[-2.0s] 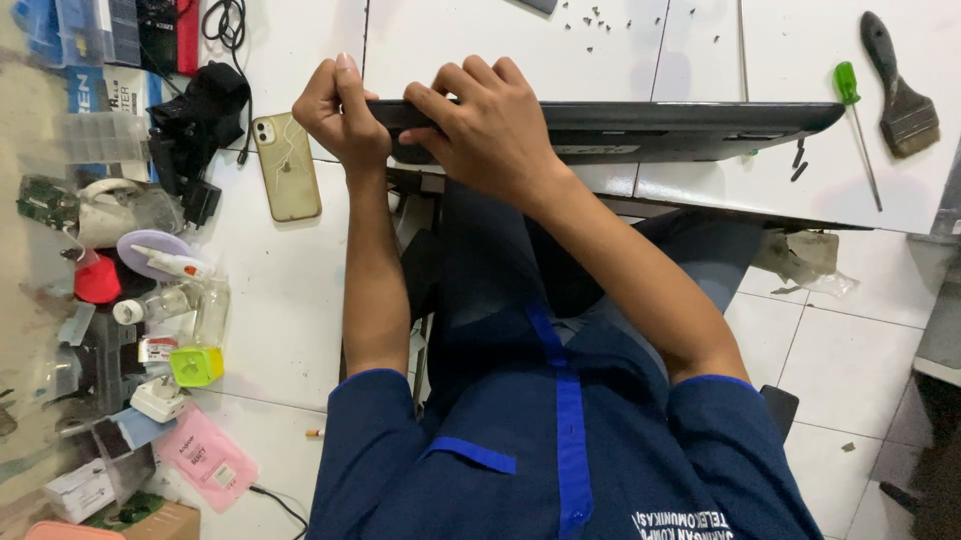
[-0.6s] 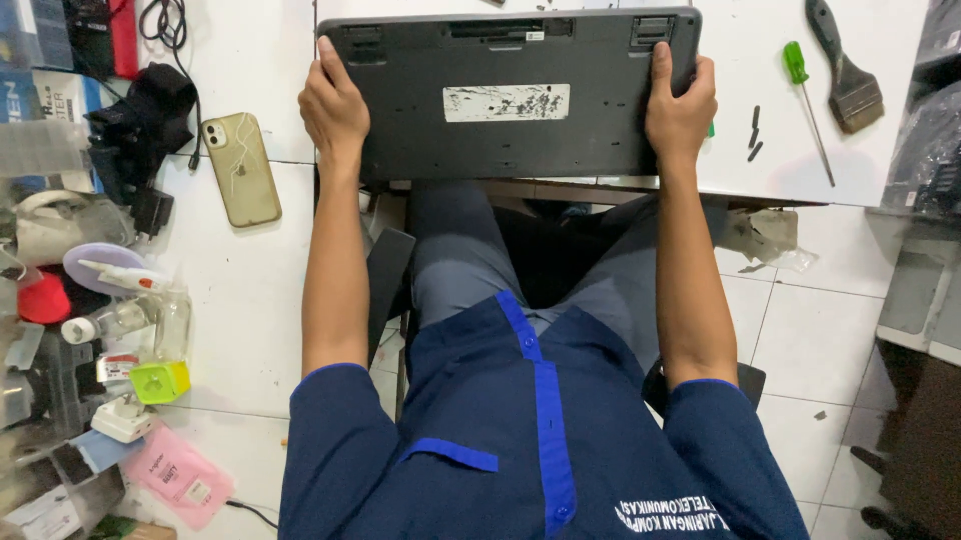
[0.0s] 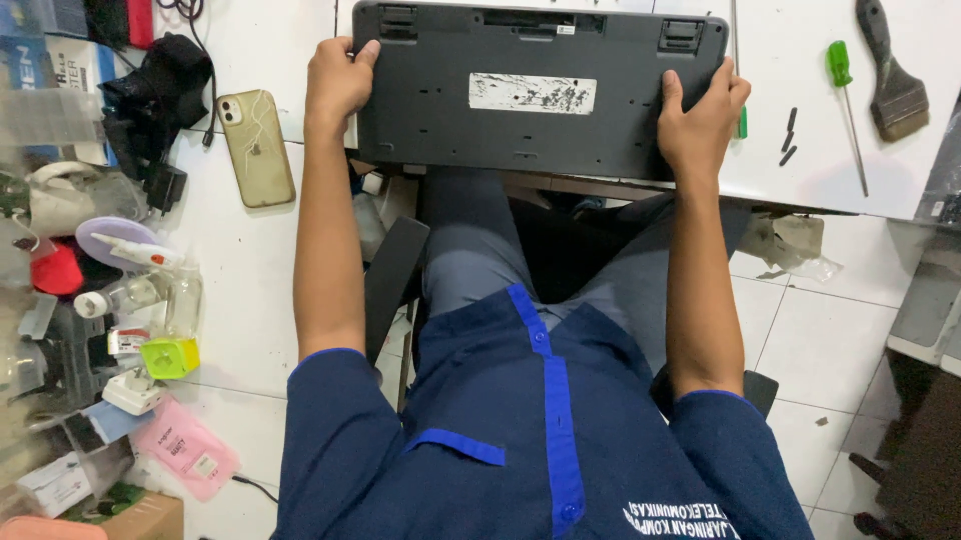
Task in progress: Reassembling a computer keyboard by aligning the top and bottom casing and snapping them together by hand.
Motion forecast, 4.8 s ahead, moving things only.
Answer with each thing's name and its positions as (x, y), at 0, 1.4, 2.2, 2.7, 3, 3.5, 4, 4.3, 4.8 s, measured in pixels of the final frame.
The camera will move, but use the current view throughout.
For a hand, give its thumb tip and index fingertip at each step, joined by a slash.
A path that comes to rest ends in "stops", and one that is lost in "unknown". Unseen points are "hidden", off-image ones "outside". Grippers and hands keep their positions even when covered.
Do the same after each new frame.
black computer keyboard: (536, 91) (544, 80) (548, 73) (547, 81) (544, 74) (533, 78) (529, 82) stops
left hand: (373, 42)/(372, 60) (377, 30)/(376, 12) (363, 92)/(359, 57) (360, 95)/(353, 68) (356, 93)/(347, 60) (367, 97)/(356, 74) (366, 97)/(355, 86) (365, 125)/(352, 109) (366, 135)/(355, 116)
right hand: (671, 73)/(728, 57) (684, 70)/(738, 50) (702, 82)/(770, 55) (729, 102)/(755, 76) (730, 89)/(754, 64) (687, 113)/(726, 64) (682, 114)/(708, 87) (680, 137)/(706, 116) (626, 171)/(655, 147)

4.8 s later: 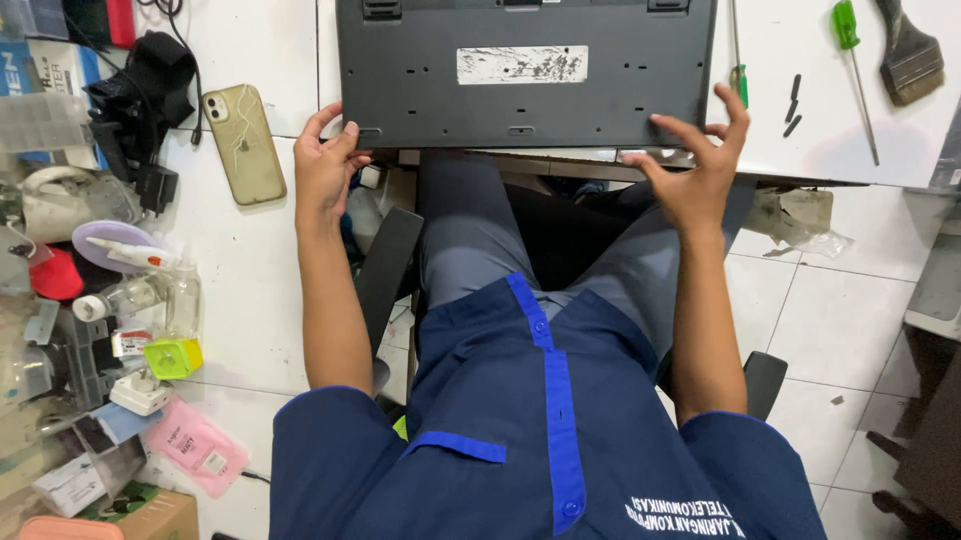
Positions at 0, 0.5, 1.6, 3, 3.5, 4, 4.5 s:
black computer keyboard: (522, 63) (530, 64) (527, 75) (515, 83) (515, 84) (510, 79) (507, 89)
left hand: (355, 122)/(343, 103) (357, 129)/(347, 110) (434, 151)/(454, 152) (494, 148)/(478, 166) (484, 148)/(483, 161) (464, 147)/(484, 153) (453, 155)/(479, 160)
right hand: (624, 147)/(653, 120) (509, 139)/(505, 142) (463, 146)/(477, 158) (585, 159)/(577, 158) (645, 150)/(638, 149) (672, 149)/(674, 133) (698, 83)/(671, 110)

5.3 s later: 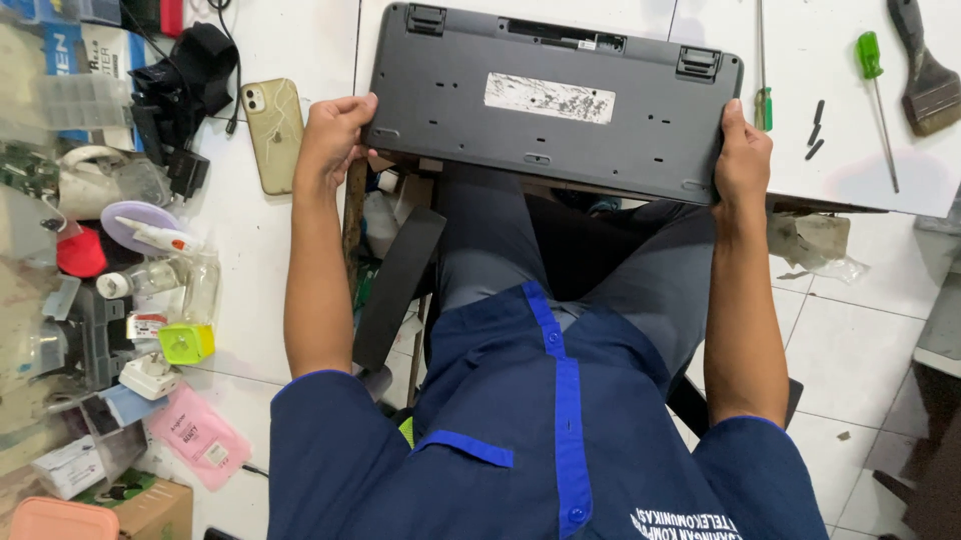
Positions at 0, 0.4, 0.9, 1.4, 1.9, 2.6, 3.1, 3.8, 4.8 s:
left hand: (373, 94)/(379, 113) (383, 97)/(384, 100) (389, 112)/(379, 98) (451, 150)/(438, 111) (468, 161)/(486, 161) (548, 121)/(543, 58) (546, 121)/(544, 61) (482, 77)/(428, 14) (468, 76)/(442, 31)
right hand: (733, 99)/(725, 146) (711, 106)/(726, 107) (672, 127)/(717, 93) (564, 178)/(555, 161) (568, 167)/(553, 163) (563, 151)/(566, 122) (571, 126)/(583, 72) (582, 108)/(592, 66) outside

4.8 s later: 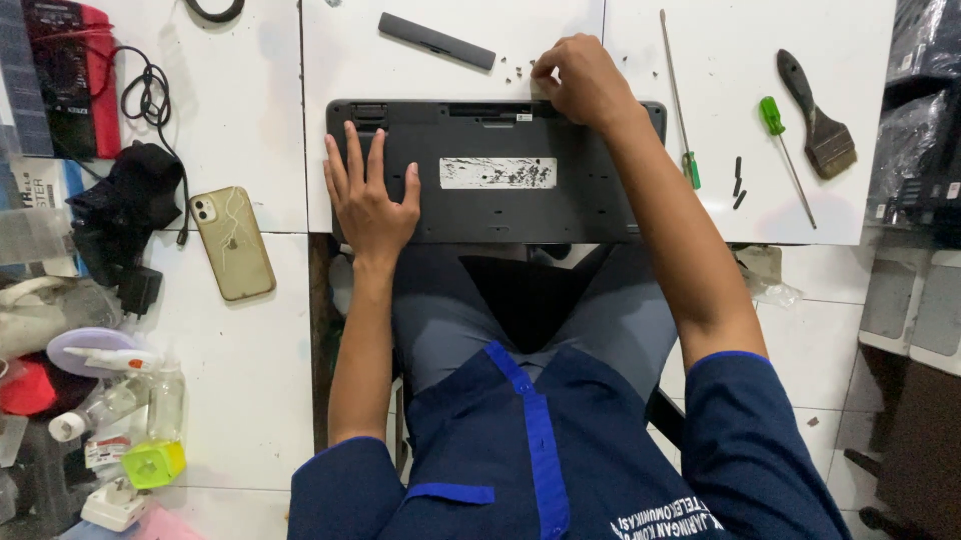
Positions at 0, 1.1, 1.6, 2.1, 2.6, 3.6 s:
small screw: (536, 81) (585, 175) (587, 175) hidden hidden hidden
right hand: (539, 78)/(533, 76) (591, 177)/(588, 167) (592, 176)/(589, 164) (604, 173)/(593, 182) (608, 171)/(598, 178) (694, 186)/(711, 178)

